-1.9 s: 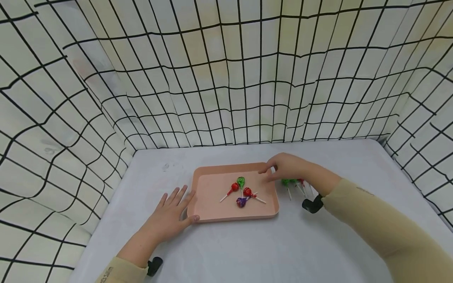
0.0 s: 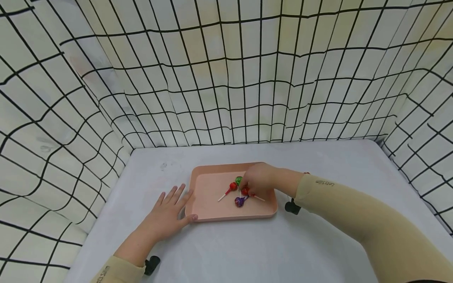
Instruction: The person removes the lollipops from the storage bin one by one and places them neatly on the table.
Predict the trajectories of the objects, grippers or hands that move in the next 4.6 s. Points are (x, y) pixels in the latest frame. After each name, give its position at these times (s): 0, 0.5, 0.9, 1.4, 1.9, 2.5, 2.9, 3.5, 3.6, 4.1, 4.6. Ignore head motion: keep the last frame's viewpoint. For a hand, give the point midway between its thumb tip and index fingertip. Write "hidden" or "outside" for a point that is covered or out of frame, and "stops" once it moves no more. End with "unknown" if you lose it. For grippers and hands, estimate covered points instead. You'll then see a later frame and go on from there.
red lollipop: (246, 191) (247, 192) (248, 187) (251, 180) (257, 173) (273, 168) (288, 167) (314, 170) (316, 171) (317, 174) (315, 175)
right hand: (236, 192) (237, 192) (239, 188) (240, 181) (245, 173) (261, 167) (276, 166) (302, 169) (304, 169) (304, 173) (302, 175)

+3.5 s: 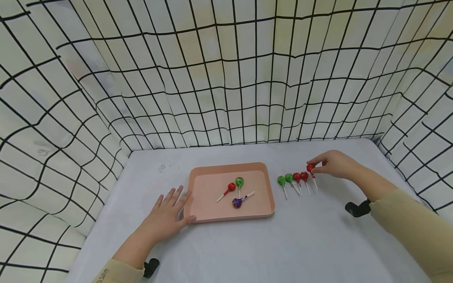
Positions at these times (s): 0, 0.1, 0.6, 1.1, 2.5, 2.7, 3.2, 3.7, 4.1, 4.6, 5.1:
right hand: (300, 168) (301, 169) (302, 173) (300, 174) (290, 170) (286, 170) (269, 170) (255, 172) (241, 179) (230, 193) (227, 201)

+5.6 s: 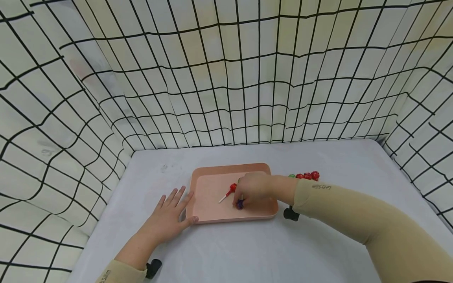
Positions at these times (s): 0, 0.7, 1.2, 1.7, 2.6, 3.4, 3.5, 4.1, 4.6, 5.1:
purple lollipop: (240, 204) (240, 204) (242, 205) (243, 205) (247, 193) (266, 173) (271, 173) (296, 171) (322, 171) (327, 173)
right hand: (230, 206) (230, 206) (231, 204) (233, 207) (236, 193) (255, 173) (259, 172) (285, 169) (309, 170) (315, 171)

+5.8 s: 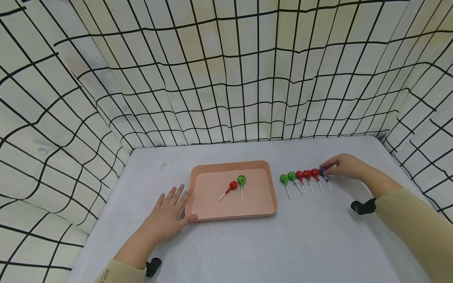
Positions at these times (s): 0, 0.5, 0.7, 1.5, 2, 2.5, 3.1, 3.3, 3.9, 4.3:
right hand: (312, 171) (312, 169) (312, 168) (305, 164) (290, 164) (268, 165) (246, 169) (241, 172) (232, 178) (230, 179)

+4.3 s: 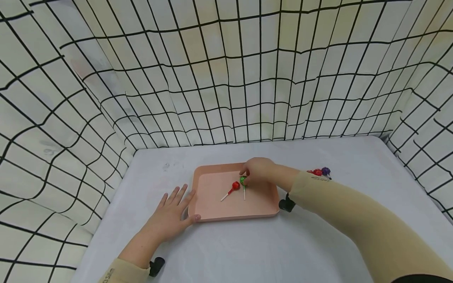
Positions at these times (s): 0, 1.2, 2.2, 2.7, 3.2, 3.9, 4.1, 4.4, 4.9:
green lollipop: (243, 181) (246, 181) (251, 172) (263, 164) (282, 161) (320, 164) (331, 165) (340, 166) (335, 170)
right hand: (233, 179) (235, 182) (240, 172) (251, 163) (270, 161) (307, 163) (318, 164) (326, 165) (322, 170)

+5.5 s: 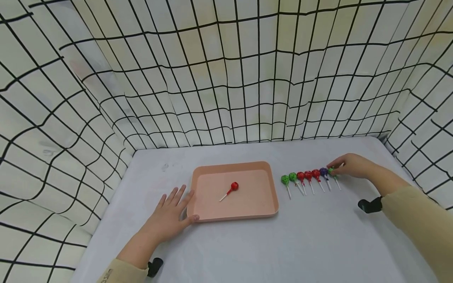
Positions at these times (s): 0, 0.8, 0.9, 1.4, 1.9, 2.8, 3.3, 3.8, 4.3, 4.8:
right hand: (318, 172) (317, 167) (316, 166) (302, 163) (282, 162) (240, 168) (227, 175) (223, 184) stops

